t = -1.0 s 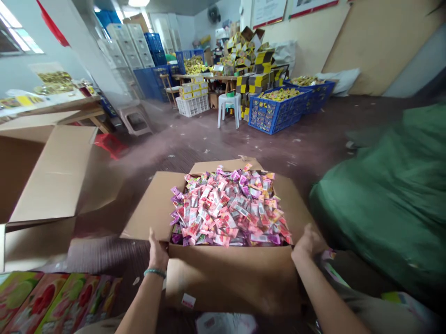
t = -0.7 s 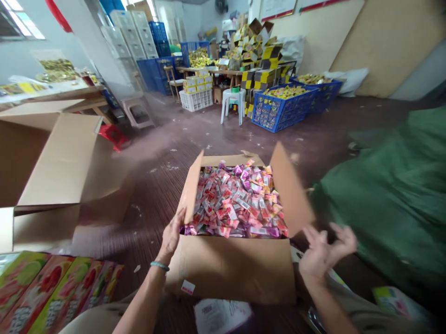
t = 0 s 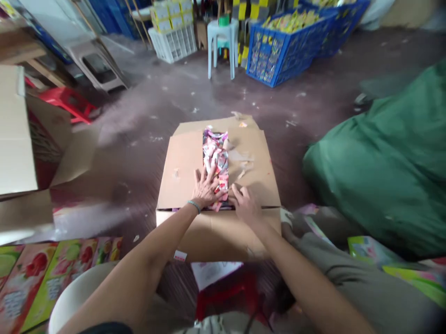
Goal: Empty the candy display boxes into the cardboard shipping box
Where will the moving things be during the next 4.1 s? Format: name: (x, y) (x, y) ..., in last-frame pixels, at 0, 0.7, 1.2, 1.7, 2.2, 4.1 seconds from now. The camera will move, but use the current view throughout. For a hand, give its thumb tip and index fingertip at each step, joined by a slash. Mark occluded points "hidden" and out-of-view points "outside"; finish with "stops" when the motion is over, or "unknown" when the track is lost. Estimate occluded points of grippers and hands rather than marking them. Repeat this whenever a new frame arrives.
cardboard shipping box full of candy: (219, 190) (218, 187) (217, 179) (215, 172) (220, 165) (224, 177)
left hand: (224, 192)/(220, 185) (226, 190)/(230, 175) (224, 168)/(220, 174) (199, 194)/(194, 173) (200, 195)/(188, 178) outside
right hand: (231, 198)/(231, 186) (264, 218)/(275, 212) (274, 246)/(296, 199) (243, 169)/(255, 162) (218, 220)/(212, 185) (217, 207)/(222, 179)

